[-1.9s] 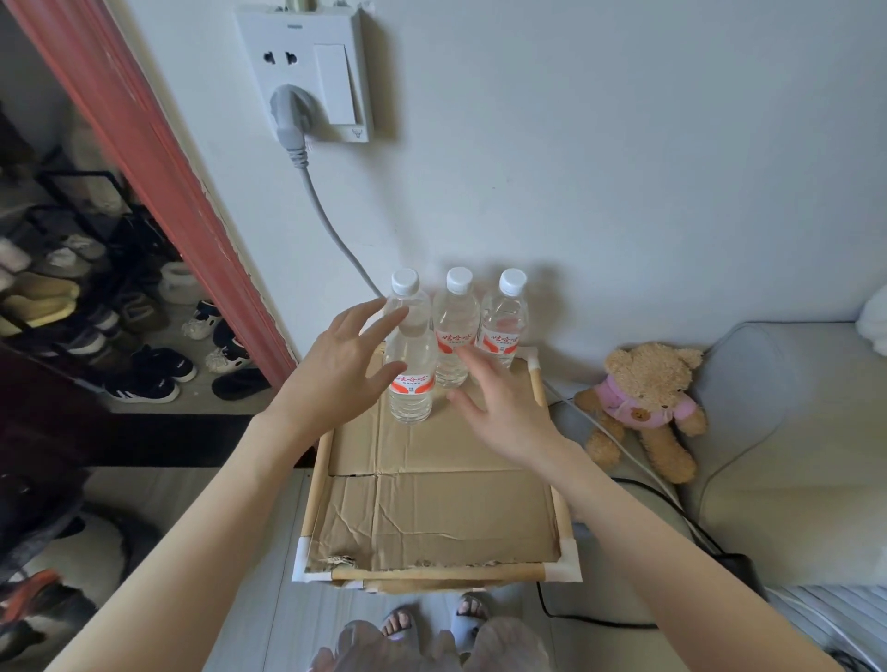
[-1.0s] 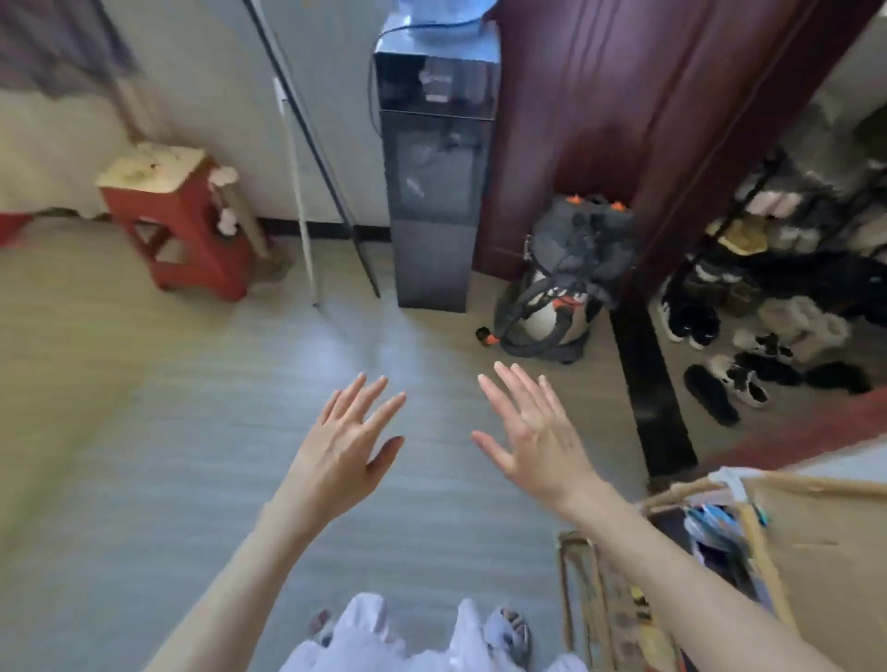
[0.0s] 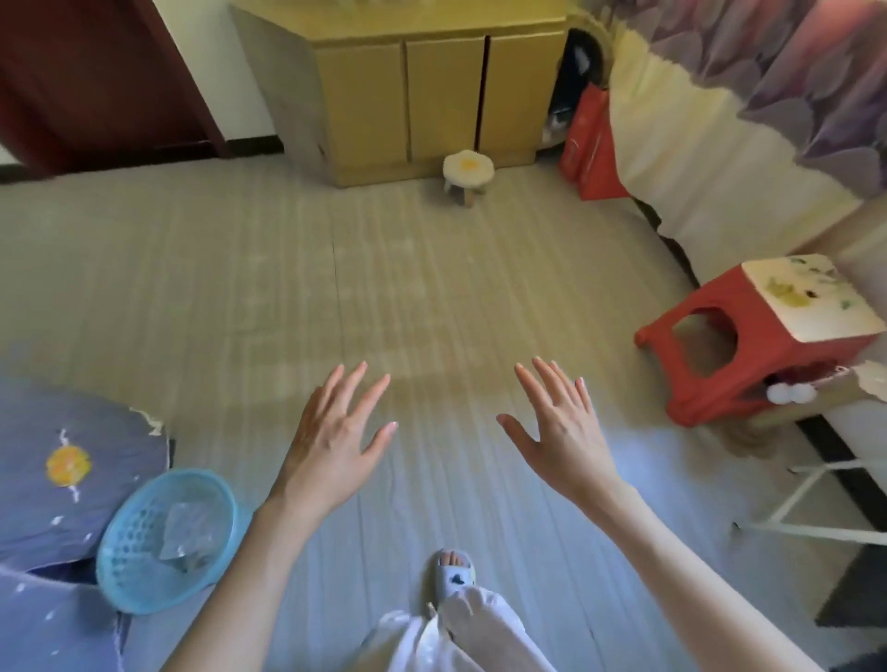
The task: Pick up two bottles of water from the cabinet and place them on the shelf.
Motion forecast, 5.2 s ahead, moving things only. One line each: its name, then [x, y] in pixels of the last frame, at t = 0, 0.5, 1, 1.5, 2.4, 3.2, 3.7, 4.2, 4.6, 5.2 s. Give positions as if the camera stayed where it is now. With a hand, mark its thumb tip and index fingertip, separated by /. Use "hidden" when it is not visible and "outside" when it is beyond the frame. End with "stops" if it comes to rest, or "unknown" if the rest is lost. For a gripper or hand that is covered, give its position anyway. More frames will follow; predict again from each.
blue-capped water bottle with blue label: hidden outside outside outside outside outside outside [456, 30] [455, 85] [497, 248]
white-capped cloudy water bottle with red label: hidden outside outside outside outside outside outside [455, 62] [417, 123] [405, 286]
left hand: [391, 424]/[382, 377] [413, 188]/[400, 183] [423, 58]/[413, 62] outside outside outside outside outside [454, 43]/[461, 43] [494, 203]/[496, 213]
right hand: [502, 412]/[519, 369] [482, 171]/[495, 153] [474, 60]/[482, 42] outside outside outside outside [453, 17]/[462, 20] [423, 72]/[425, 79] [397, 236]/[413, 242]

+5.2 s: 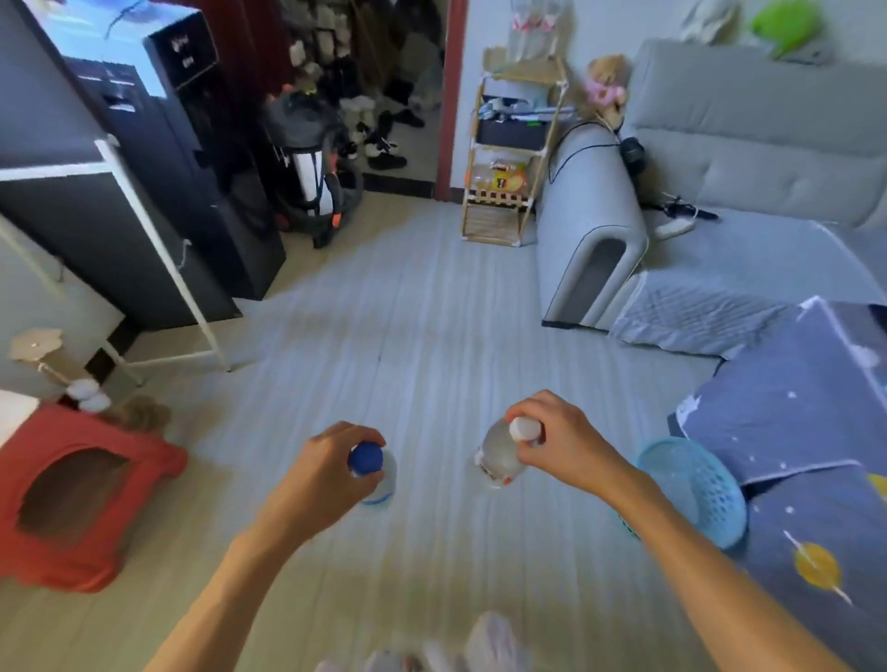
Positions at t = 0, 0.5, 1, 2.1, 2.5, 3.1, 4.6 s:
blue-capped water bottle with blue label: [373, 472] [469, 246] [487, 135] [507, 15] [524, 14] [537, 16] [535, 20]
white-capped cloudy water bottle with red label: [504, 452] [556, 246] [547, 146] [546, 30] stops
left hand: [372, 470]/[383, 443] [476, 209]/[477, 193] [496, 99]/[497, 86] outside outside outside outside
right hand: [523, 445]/[505, 427] [573, 208]/[560, 199] [558, 106]/[553, 97] outside outside outside outside

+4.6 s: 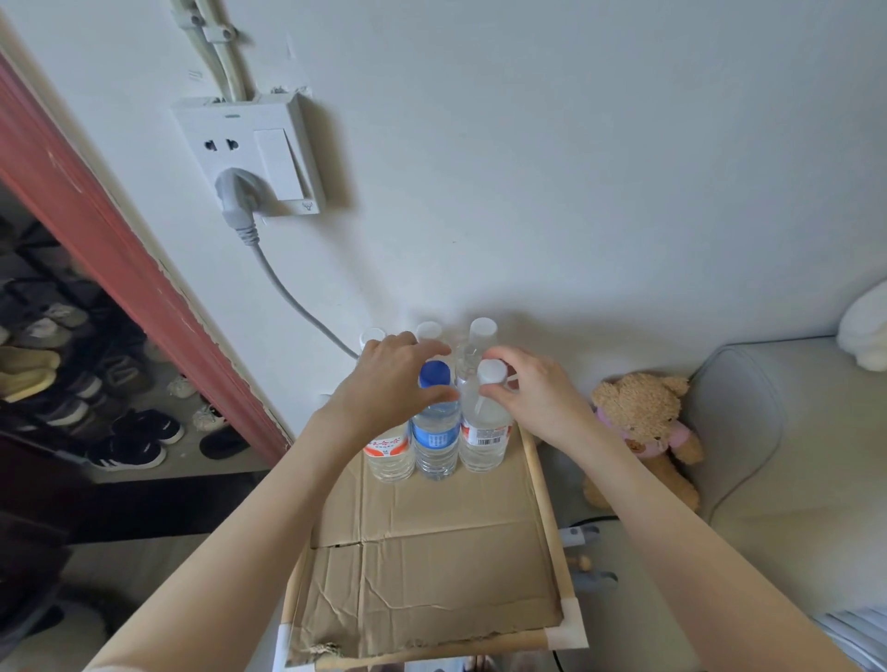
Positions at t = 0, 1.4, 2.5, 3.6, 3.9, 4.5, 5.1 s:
left hand: [454, 383]/[446, 348] [450, 381]/[446, 353] [451, 390]/[457, 362] [443, 382]/[447, 349] [435, 387]/[440, 346] [382, 392]/[388, 365] [382, 406]/[377, 373]
right hand: [480, 386]/[482, 357] [483, 386]/[485, 360] [479, 390]/[486, 364] [481, 393]/[482, 351] [483, 399]/[498, 351] [482, 401]/[497, 375] [501, 422]/[506, 386]

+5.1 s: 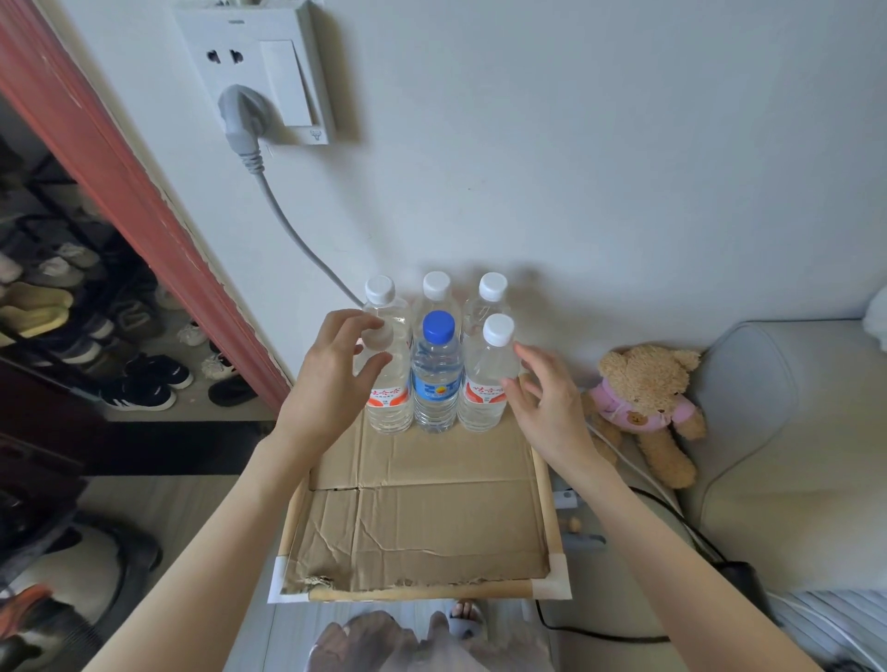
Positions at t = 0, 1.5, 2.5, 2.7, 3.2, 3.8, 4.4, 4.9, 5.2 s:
right hand: [504, 380]/[512, 344] outside unknown

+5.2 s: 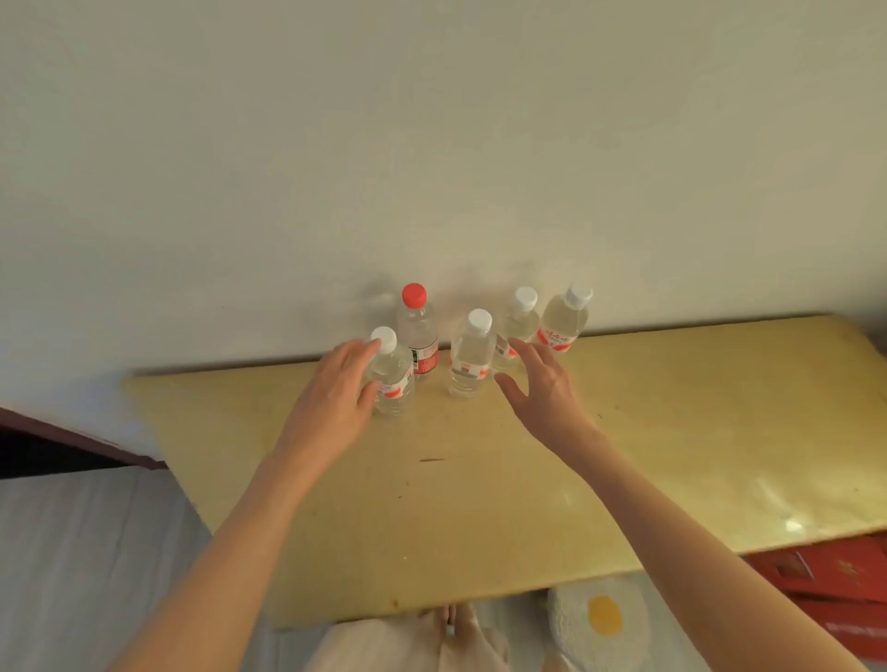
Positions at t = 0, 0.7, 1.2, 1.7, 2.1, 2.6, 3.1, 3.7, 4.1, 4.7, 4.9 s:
white-capped clear water bottle with red label: [391, 373] [399, 387] [537, 525] outside hidden hidden hidden hidden hidden hidden hidden
white-capped clear water bottle with red label: [471, 355] [476, 377] [678, 639] hidden hidden hidden hidden hidden hidden hidden hidden
left hand: [373, 384]/[376, 342] [404, 366]/[410, 350] [569, 560]/[596, 546] unknown
right hand: [499, 376]/[508, 340] [483, 360]/[494, 343] outside/[761, 666] unknown

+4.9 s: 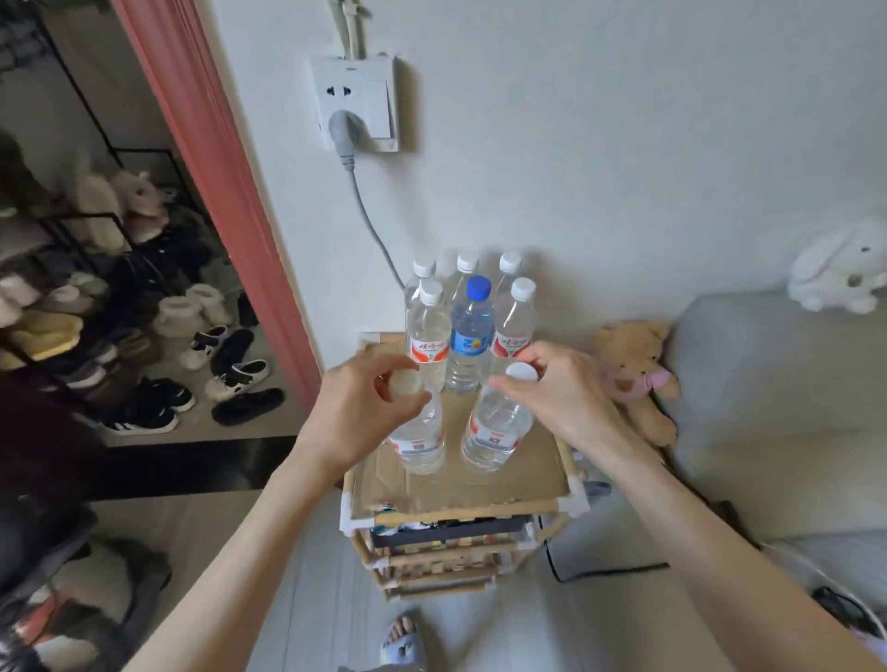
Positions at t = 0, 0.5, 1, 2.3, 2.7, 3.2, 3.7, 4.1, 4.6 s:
white-capped clear water bottle with red label: [416, 425] [430, 361] [433, 361] [440, 367] [438, 367] [438, 367] [436, 366] stops
white-capped clear water bottle with red label: [499, 420] [473, 358] [475, 358] [484, 362] [485, 364] [485, 366] [482, 363] stops
left hand: [427, 392]/[420, 362] [443, 334]/[436, 314] [431, 333]/[438, 307] [450, 335]/[442, 315] [447, 337]/[441, 317] [445, 337]/[439, 316] [442, 342]/[440, 314] [441, 338]/[437, 313] [442, 327]/[433, 305]
right hand: [488, 378]/[510, 373] [459, 324]/[482, 328] [474, 334]/[467, 312] [469, 340]/[498, 325] [471, 339]/[493, 323] [481, 347]/[478, 326] [482, 345]/[481, 314] [482, 339]/[484, 318] [479, 336]/[478, 313]

